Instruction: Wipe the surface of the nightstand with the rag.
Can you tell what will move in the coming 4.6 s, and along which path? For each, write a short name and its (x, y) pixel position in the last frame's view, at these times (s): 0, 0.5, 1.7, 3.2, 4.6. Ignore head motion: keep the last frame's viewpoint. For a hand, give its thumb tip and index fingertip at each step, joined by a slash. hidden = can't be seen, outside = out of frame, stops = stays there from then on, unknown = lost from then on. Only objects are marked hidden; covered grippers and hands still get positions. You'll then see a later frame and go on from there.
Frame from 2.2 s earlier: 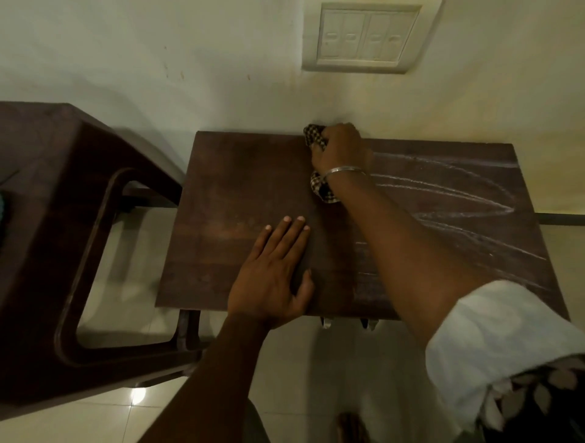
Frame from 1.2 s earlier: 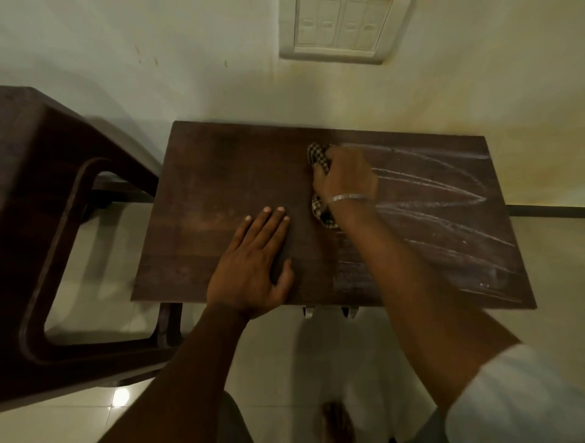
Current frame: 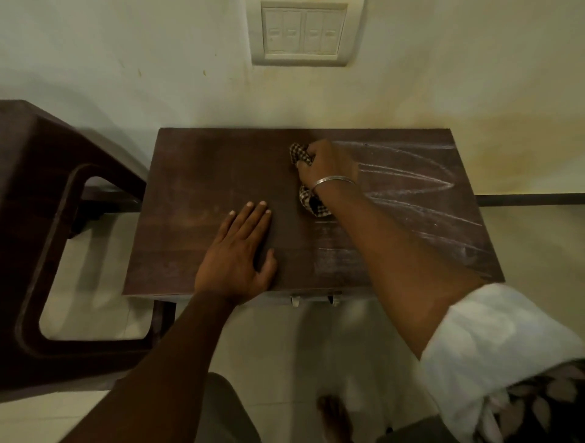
black and beige checkered rag: (301, 155) (302, 180) (307, 251) (335, 220) (317, 160)
left hand: (273, 250)/(266, 210) (273, 249)/(266, 210) (279, 251)/(273, 217) (328, 246)/(317, 207) (328, 247)/(314, 205)
right hand: (297, 162)/(305, 157) (298, 184)/(307, 179) (304, 253)/(308, 244) (332, 223)/(336, 218) (313, 162)/(319, 167)

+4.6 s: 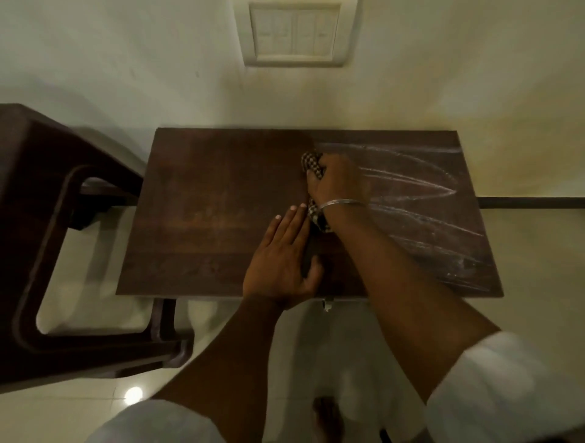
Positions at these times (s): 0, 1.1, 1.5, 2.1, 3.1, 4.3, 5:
black and beige checkered rag: (313, 164) (313, 156) (310, 130) (326, 156) (335, 171) (341, 200) (346, 261)
right hand: (308, 167)/(315, 171) (312, 157)/(319, 155) (309, 134)/(319, 126) (326, 159)/(332, 160) (332, 173)/(339, 169) (337, 204)/(344, 200) (344, 269)/(351, 255)

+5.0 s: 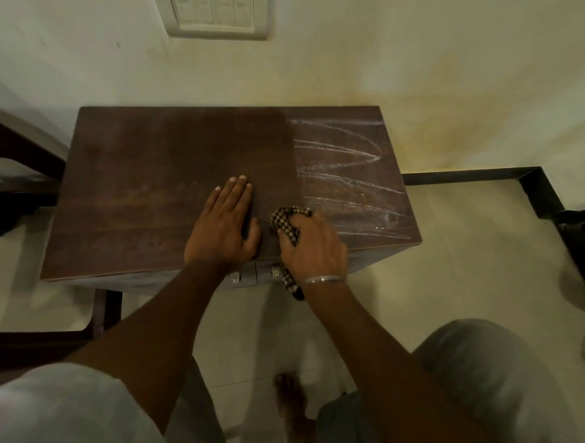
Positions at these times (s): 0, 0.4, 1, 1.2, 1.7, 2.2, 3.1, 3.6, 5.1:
black and beige checkered rag: (284, 222) (286, 217) (294, 219) (294, 202) (300, 203) (300, 204) (292, 175) (289, 158) (304, 131)
right hand: (282, 229)/(289, 217) (283, 223)/(289, 214) (293, 222)/(300, 215) (293, 206)/(299, 198) (297, 208)/(303, 199) (299, 209)/(305, 199) (291, 178)/(298, 169) (288, 160)/(297, 152) (300, 134)/(307, 131)

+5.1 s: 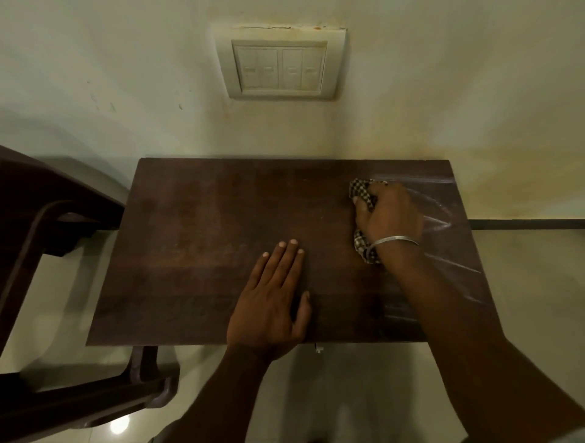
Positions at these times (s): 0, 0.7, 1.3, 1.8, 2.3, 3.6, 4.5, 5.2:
black and beige checkered rag: (362, 192) (360, 178) (365, 207) (377, 246) (385, 285) (403, 257) (390, 222) (391, 227)
left hand: (307, 290)/(299, 250) (306, 291)/(298, 250) (305, 291)/(297, 250) (305, 292)/(298, 251) (324, 297)/(302, 254) (378, 306)/(367, 258) (373, 296)/(363, 253) (372, 296)/(362, 252)
right hand: (358, 196)/(365, 191) (357, 183)/(362, 181) (361, 216)/(367, 210) (372, 254)/(380, 249) (381, 291)/(386, 279) (400, 263)/(406, 251) (385, 225)/(392, 217) (387, 229)/(391, 222)

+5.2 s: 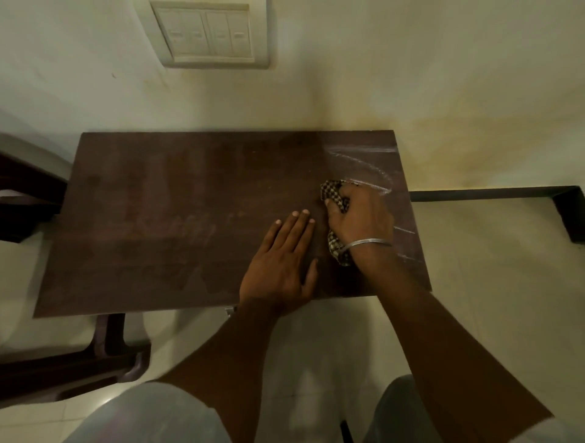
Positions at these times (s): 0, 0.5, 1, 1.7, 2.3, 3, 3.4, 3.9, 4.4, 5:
black and beige checkered rag: (334, 194) (328, 169) (326, 168) (334, 133) (338, 148) (349, 211) (351, 235) (358, 249) (366, 269) (379, 232)
left hand: (315, 258)/(308, 219) (316, 259)/(308, 219) (316, 259)/(309, 220) (316, 258)/(309, 219) (316, 258)/(309, 219) (315, 259)/(309, 220) (314, 259)/(308, 219) (316, 259)/(309, 220) (318, 262)/(310, 219) (351, 278)/(335, 228)
right hand: (329, 196)/(334, 189) (324, 171)/(333, 166) (324, 171)/(334, 161) (332, 137)/(342, 128) (336, 153)/(347, 144) (342, 212)/(348, 205) (345, 239)/(350, 227) (352, 252)/(357, 240) (362, 272)/(364, 261) (372, 234)/(378, 226)

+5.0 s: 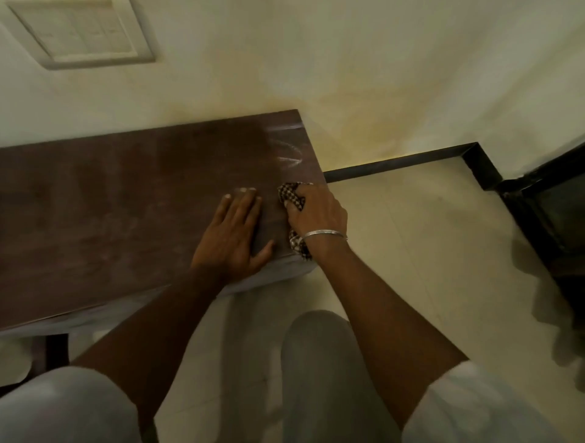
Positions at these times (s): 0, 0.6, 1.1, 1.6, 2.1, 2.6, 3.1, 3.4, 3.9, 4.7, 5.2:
black and beige checkered rag: (292, 195) (291, 197) (282, 182) (274, 162) (263, 152) (256, 146) (263, 136) (259, 112) (273, 115) (289, 108) (312, 166)
left hand: (273, 241)/(254, 201) (271, 236)/(260, 194) (263, 229)/(248, 192) (260, 226)/(249, 192) (259, 225)/(246, 190) (256, 224)/(242, 191) stops
right hand: (284, 197)/(291, 192) (287, 198)/(292, 192) (277, 183)/(283, 179) (268, 160)/(275, 156) (257, 153)/(265, 147) (251, 148)/(260, 142) (259, 139)/(265, 136) (255, 117)/(264, 109) (271, 120)/(278, 117) (294, 113)/(298, 101) (315, 176)/(314, 166)

